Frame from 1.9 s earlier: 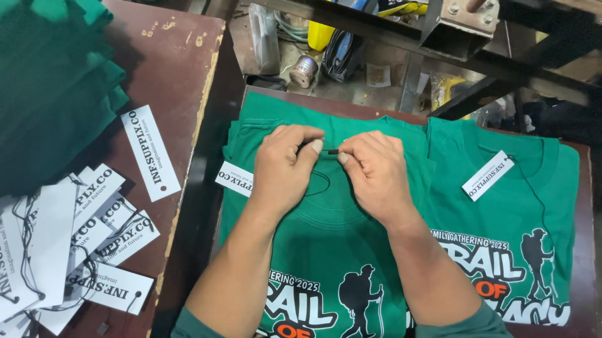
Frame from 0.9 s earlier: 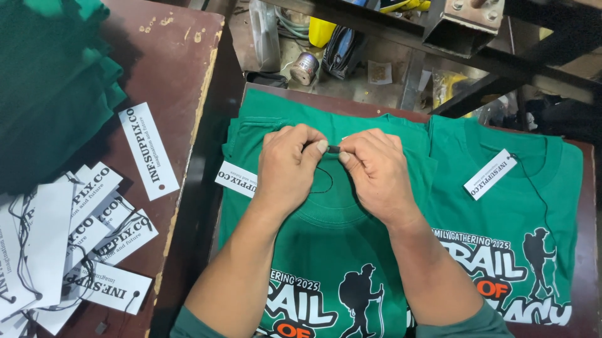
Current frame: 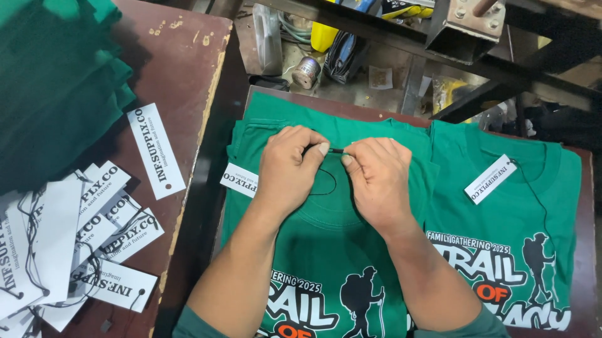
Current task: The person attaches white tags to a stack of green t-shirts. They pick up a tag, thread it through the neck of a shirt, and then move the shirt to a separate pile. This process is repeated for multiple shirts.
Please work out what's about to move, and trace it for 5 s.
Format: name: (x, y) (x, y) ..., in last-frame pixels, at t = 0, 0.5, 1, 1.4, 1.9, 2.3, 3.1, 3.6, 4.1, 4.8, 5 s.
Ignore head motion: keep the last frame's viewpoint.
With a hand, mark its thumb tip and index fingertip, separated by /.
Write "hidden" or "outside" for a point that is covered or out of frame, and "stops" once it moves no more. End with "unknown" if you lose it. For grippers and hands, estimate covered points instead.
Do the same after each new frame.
white hang tag with black string: (245, 182) (247, 181) (249, 182) (250, 182) (249, 183) (249, 183) (250, 182) (249, 183) (249, 183) (244, 186) (243, 195)
left hand: (325, 145)/(327, 149) (331, 151)/(329, 157) (333, 148)/(333, 155) (335, 154)/(335, 155) (323, 141)/(332, 140) (326, 149)/(325, 154) (333, 154)/(328, 160) (333, 156)/(330, 161) (334, 155)/(329, 161) (335, 155)/(328, 159) (324, 139)/(331, 142)
right hand: (345, 153)/(345, 161) (344, 153)/(344, 161) (344, 152)/(343, 161) (342, 154)/(342, 162) (342, 154)/(344, 164) (343, 153)/(344, 164) (343, 153)/(343, 163) (344, 154)/(343, 155) (341, 151)/(344, 159) (342, 152)/(347, 162) (357, 146)/(357, 157)

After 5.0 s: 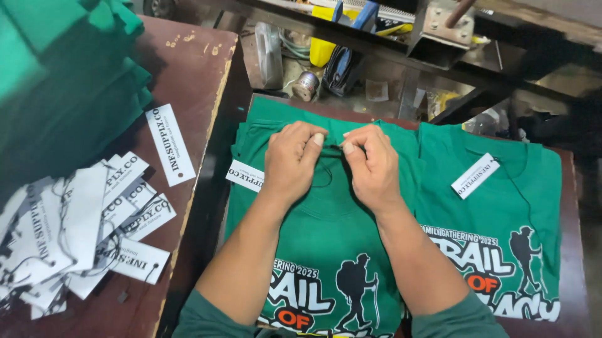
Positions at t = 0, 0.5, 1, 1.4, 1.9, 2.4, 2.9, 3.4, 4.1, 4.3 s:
green printed t-shirt: (324, 239) (328, 274) (339, 275) (338, 266) (345, 271) (365, 308) (333, 275) (332, 282) (323, 273) (332, 271)
white hang tag with black string: (248, 177) (252, 200) (302, 192) (326, 183) (318, 190) (318, 190) (306, 177) (489, 186) stops
left hand: (320, 134)/(326, 138) (321, 145)/(330, 142) (324, 130)/(328, 130) (323, 128)/(319, 114) outside/(391, 317) (345, 320)/(359, 291) (352, 337)/(370, 306) outside/(375, 315) outside/(376, 331) (306, 333)/(348, 319)
right hand: (349, 140)/(349, 151) (390, 147)/(386, 150) (431, 188)/(427, 189) (439, 199)/(433, 200) (446, 260)/(444, 256) (447, 273)/(447, 250) (424, 205)/(421, 208) (441, 272)/(431, 262) (381, 253)/(378, 225) (383, 257)/(384, 222)

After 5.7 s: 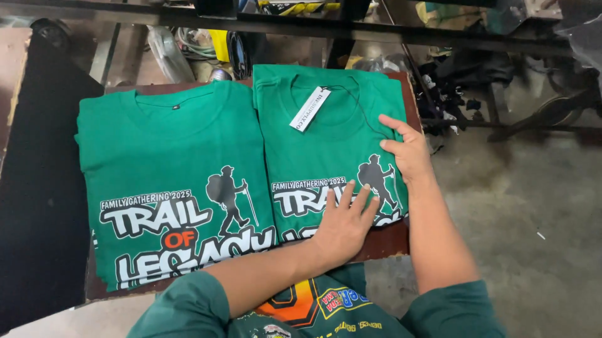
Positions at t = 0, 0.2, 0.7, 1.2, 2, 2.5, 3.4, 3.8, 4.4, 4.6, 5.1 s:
white hang tag with black string: hidden hidden hidden hidden hidden hidden outside outside outside outside (77, 97)
left hand: (368, 215)/(376, 200) (373, 222)/(382, 206) (317, 142)/(302, 104) (325, 132)/(305, 98) outside outside outside outside outside outside (54, 104)/(76, 106)
right hand: (382, 147)/(383, 118) (387, 149)/(389, 123) (404, 144)/(417, 114) (343, 156)/(358, 126) (88, 172)/(56, 147) (50, 154)/(34, 136) (48, 156)/(37, 144) (44, 156)/(34, 146) outside outside (148, 170)/(152, 176)

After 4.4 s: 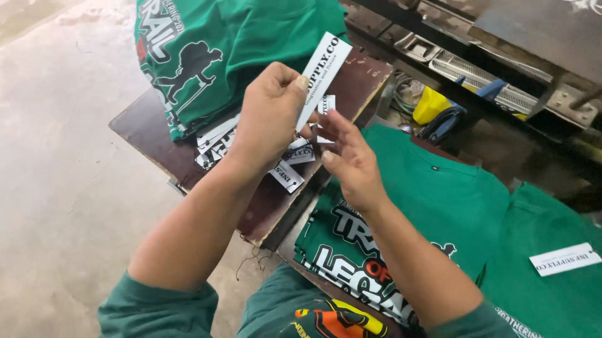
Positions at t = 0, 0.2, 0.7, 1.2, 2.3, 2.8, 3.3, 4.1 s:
white hang tag with black string: (319, 79) (374, 91) (469, 159) (397, 181) (397, 172) (389, 186) (388, 186) (383, 205)
left hand: (303, 78)/(311, 83) (362, 92)/(368, 98) (454, 156)/(451, 159) (397, 200)/(380, 163) (402, 195)/(405, 198) (389, 211)/(390, 214) (434, 215)/(433, 213) (441, 155)/(438, 154)
right hand: (318, 154)/(327, 110) (353, 156)/(350, 142) (430, 218)/(426, 222) (447, 222)/(445, 226) (428, 201)/(423, 205) (412, 214)/(408, 216) (444, 210)/(443, 214) (461, 165)/(459, 159)

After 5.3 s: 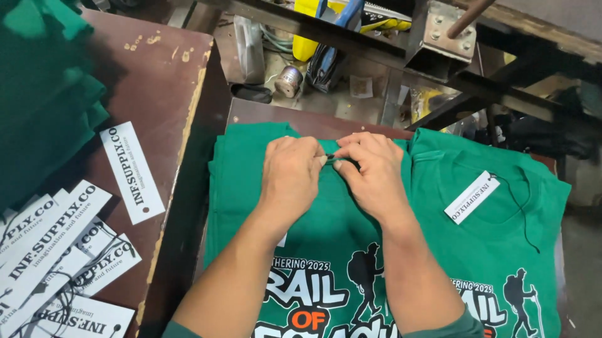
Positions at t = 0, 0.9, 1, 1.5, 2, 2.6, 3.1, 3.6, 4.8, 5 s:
left hand: (324, 160)/(317, 163) (319, 152)/(317, 154) (318, 150)/(317, 154) (316, 149)/(316, 153) (316, 148)/(315, 154) (317, 151)/(316, 157) (320, 154)/(319, 159) (317, 152)/(317, 158) (325, 156)/(324, 156) (326, 155)/(326, 157)

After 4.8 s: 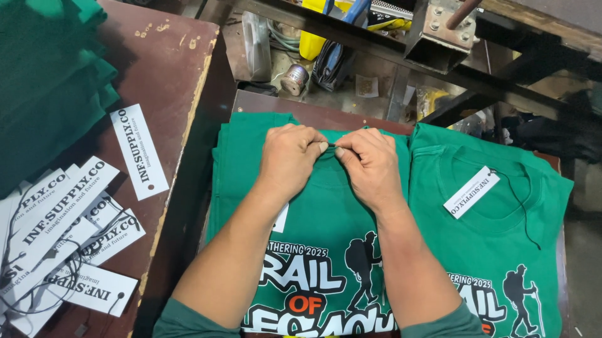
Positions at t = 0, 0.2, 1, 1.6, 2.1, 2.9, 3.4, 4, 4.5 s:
left hand: (324, 145)/(323, 145) (325, 144)/(325, 146) (321, 144)/(320, 146) (323, 144)/(325, 147) (326, 148)/(325, 149) (326, 149)/(325, 151) (326, 148)/(324, 151) (321, 136)/(326, 132) (317, 139)/(318, 138)
right hand: (336, 147)/(336, 152) (336, 147)/(336, 151) (335, 147)/(336, 150) (335, 147)/(337, 152) (332, 149)/(336, 144) (332, 145)/(335, 150) (335, 145)/(337, 153) (364, 132)/(360, 142) (365, 147)/(365, 153)

